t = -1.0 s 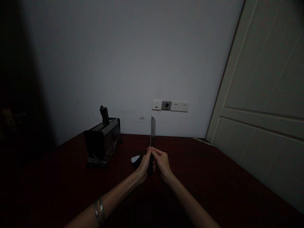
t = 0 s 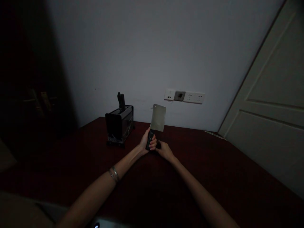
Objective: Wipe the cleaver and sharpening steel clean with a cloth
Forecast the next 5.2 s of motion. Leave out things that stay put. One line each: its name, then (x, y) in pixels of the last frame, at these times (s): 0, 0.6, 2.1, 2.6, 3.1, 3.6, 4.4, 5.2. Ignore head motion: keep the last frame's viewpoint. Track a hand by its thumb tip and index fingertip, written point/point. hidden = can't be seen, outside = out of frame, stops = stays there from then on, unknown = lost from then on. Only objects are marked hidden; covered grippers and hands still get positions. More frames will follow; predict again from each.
steel cleaver with black handle: (156, 125) (153, 128) (165, 135) (167, 139) (165, 136) stops
black and white cloth: (158, 146) (175, 143) (171, 114) (170, 116) (174, 122) (174, 125) (174, 123) (173, 129)
left hand: (150, 129)/(152, 139) (147, 131)/(148, 143) (157, 138)/(158, 153) (159, 139)/(159, 155) stops
right hand: (154, 149)/(155, 144) (179, 135)/(181, 136) (169, 116)/(164, 109) (169, 119)/(163, 112) (171, 127)/(165, 120) (171, 130)/(164, 125) (174, 130)/(167, 123) (171, 136)/(163, 130)

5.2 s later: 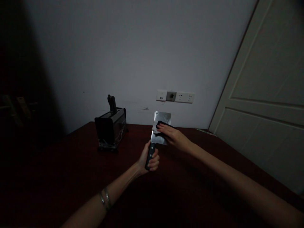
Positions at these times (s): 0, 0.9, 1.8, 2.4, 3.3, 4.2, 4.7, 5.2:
steel cleaver with black handle: (158, 137) (163, 143) (160, 140) (159, 138) (155, 134) (160, 137) (157, 134) (160, 138)
black and white cloth: (161, 129) (166, 120) (157, 128) (159, 129) (162, 131) (161, 121) (156, 133) (163, 114)
right hand: (164, 136)/(156, 131) (164, 126)/(159, 120) (162, 135)/(153, 130) (165, 136)/(156, 130) (171, 141)/(159, 134) (166, 130)/(156, 125) (162, 142)/(152, 140) (165, 122)/(157, 117)

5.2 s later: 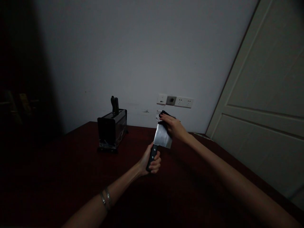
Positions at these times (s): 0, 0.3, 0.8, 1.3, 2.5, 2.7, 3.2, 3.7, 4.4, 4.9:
steel cleaver with black handle: (161, 141) (161, 140) (159, 138) (158, 135) (161, 138) (162, 138) (160, 137) (164, 137) (159, 132) (152, 133)
black and white cloth: (164, 118) (162, 120) (158, 132) (162, 136) (163, 135) (160, 137) (159, 136) (159, 136) (175, 137) (175, 140)
left hand: (154, 144)/(154, 159) (153, 143)/(153, 158) (152, 142)/(152, 157) (151, 140)/(151, 155) (158, 156)/(154, 157) (159, 156)/(156, 157) (158, 153)/(154, 157) (160, 154)/(156, 158) (154, 143)/(158, 150) (158, 146)/(153, 148)
right hand: (166, 125)/(158, 120) (163, 128)/(156, 123) (164, 141)/(154, 136) (167, 148)/(157, 143) (163, 140)/(158, 134) (158, 142)/(153, 135) (157, 141)/(154, 135) (155, 141)/(152, 136) (177, 129)/(176, 128) (177, 131)/(176, 130)

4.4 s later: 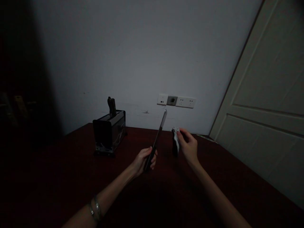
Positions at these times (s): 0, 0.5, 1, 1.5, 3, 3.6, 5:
steel cleaver with black handle: (158, 136) (151, 136) (154, 140) (152, 138) (154, 137) (155, 137) (152, 134)
black and white cloth: (175, 141) (175, 144) (166, 142) (157, 144) (159, 147) (157, 146) (171, 163)
left hand: (152, 147)/(157, 155) (157, 150)/(152, 152) (159, 153)/(157, 158) (158, 154)/(157, 157) (160, 155)/(158, 158) (160, 155)/(158, 160) (156, 149)/(156, 151)
right hand: (178, 132)/(177, 131) (178, 135)/(177, 133) (167, 138)/(164, 135) (156, 148)/(153, 146) (157, 148)/(155, 149) (157, 150)/(155, 152) (166, 158)/(166, 160)

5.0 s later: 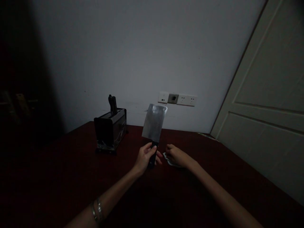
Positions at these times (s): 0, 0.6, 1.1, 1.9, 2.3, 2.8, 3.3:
steel cleaver with black handle: (153, 131) (155, 134) (153, 136) (157, 134) (162, 133) (161, 127) (154, 120)
left hand: (157, 146)/(157, 148) (156, 144)/(158, 147) (154, 144)/(158, 147) (155, 138)/(163, 147) (154, 140)/(164, 133) (161, 144)/(168, 143) (154, 120)/(164, 114)
right hand: (167, 156)/(167, 158) (167, 154)/(167, 163) (152, 153)/(147, 161) (156, 148)/(152, 156) (163, 142)/(159, 153) (162, 142)/(158, 155) (176, 121)/(162, 137)

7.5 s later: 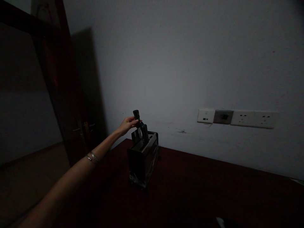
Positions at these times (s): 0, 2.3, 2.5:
left hand: (139, 121)/(140, 119) (139, 135)/(140, 131) (139, 136)/(140, 130)

